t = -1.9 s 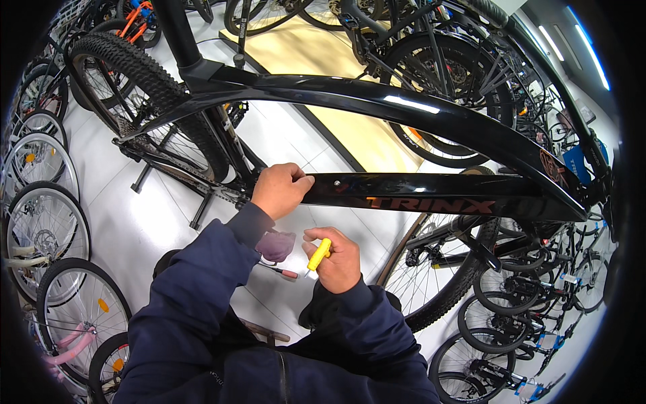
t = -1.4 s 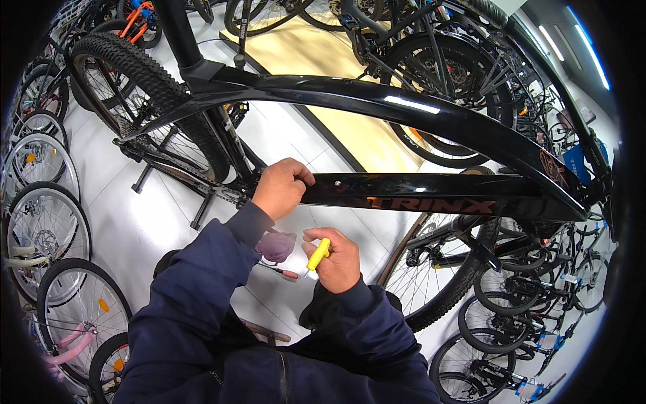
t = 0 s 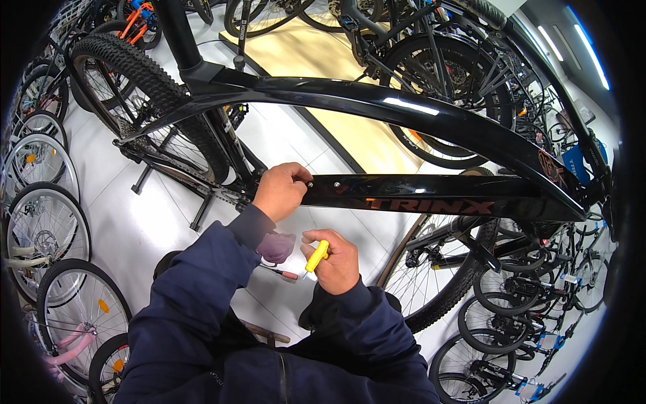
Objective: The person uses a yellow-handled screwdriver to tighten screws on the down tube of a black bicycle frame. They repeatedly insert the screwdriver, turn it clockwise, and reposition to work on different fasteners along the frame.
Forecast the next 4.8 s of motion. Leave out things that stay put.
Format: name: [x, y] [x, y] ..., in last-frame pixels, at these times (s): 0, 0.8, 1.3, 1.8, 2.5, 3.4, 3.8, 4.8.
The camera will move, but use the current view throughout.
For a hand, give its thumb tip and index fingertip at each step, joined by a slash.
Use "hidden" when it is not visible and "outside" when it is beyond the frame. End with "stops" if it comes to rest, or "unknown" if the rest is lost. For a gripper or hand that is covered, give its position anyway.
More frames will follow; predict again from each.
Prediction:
yellow T-handle screwdriver: [317, 256] [316, 255] [315, 256] [314, 256] [320, 247] [266, 143] [276, 143] [287, 131]
left hand: [306, 181]/[306, 181] [303, 185]/[304, 183] [304, 183]/[306, 181] [303, 185]/[303, 183] [307, 205]/[314, 197] [261, 136]/[266, 136] [273, 138]/[277, 139] [301, 141]/[285, 121]

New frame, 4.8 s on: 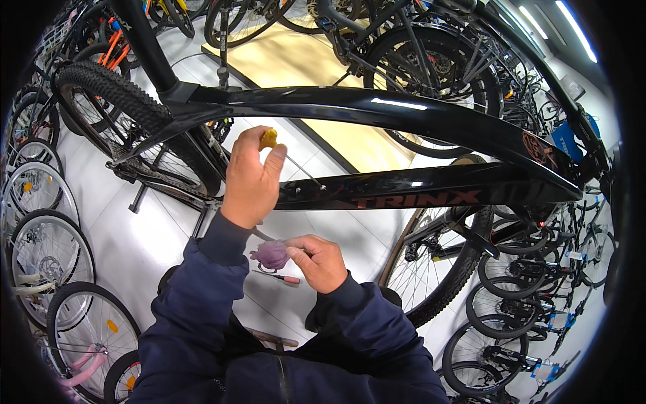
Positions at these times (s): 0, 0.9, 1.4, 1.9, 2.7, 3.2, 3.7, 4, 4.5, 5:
yellow T-handle screwdriver: [270, 139] [276, 140] [270, 148] [266, 149] [273, 152] [284, 153] [281, 141] [280, 146] [269, 142] [260, 144]
left hand: [284, 148]/[266, 130] [286, 130]/[282, 139] [266, 131]/[277, 130] [252, 125]/[269, 134] [255, 131]/[266, 148] [273, 140]/[273, 164] [295, 159]/[307, 157] [307, 159]/[305, 158] [302, 162]/[309, 160] [304, 162]/[300, 171]
right hand: [291, 250]/[287, 246] [294, 252]/[290, 248] [292, 253]/[289, 248] [291, 253]/[287, 248] [299, 203]/[305, 186] [296, 170]/[307, 167] [302, 165]/[303, 163] [304, 205]/[311, 191] [280, 275]/[284, 266] [279, 278]/[283, 269]

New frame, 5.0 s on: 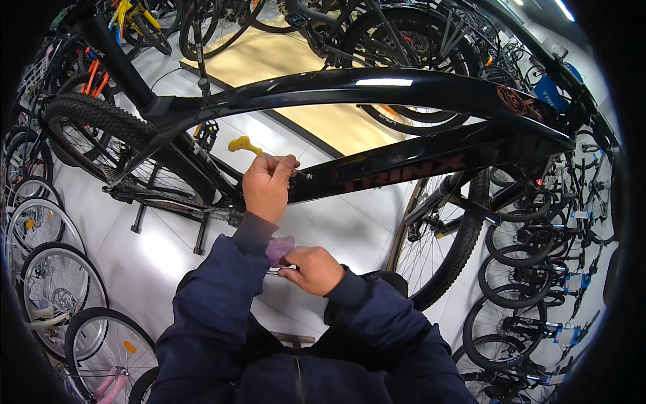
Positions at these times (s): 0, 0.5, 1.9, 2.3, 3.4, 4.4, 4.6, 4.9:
left hand: [290, 157]/[287, 166] [291, 158]/[294, 164] [296, 157]/[298, 167] [298, 162]/[297, 171] [305, 160]/[299, 176] [303, 163]/[298, 174] [300, 161]/[298, 173] [296, 170]/[291, 180]

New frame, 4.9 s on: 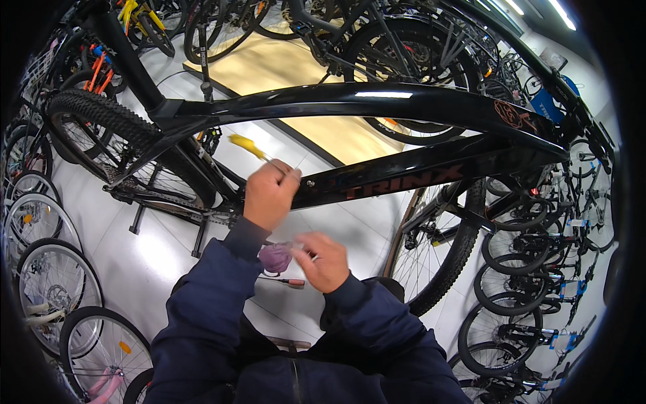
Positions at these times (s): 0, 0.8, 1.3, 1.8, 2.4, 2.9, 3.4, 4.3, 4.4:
yellow T-handle screwdriver: [247, 145] [359, 235] [352, 232] [344, 233] [337, 233] [334, 233] [331, 233] stops
left hand: [298, 177]/[292, 186] [304, 188]/[306, 179] [311, 181]/[303, 184] [315, 177]/[302, 185] [310, 186]/[305, 184] stops
right hand: [290, 256]/[295, 240] [346, 234]/[325, 237] [338, 233]/[322, 234] [330, 236]/[318, 239] [324, 237]/[312, 239] [322, 238]/[311, 241] [320, 237]/[309, 244] stops

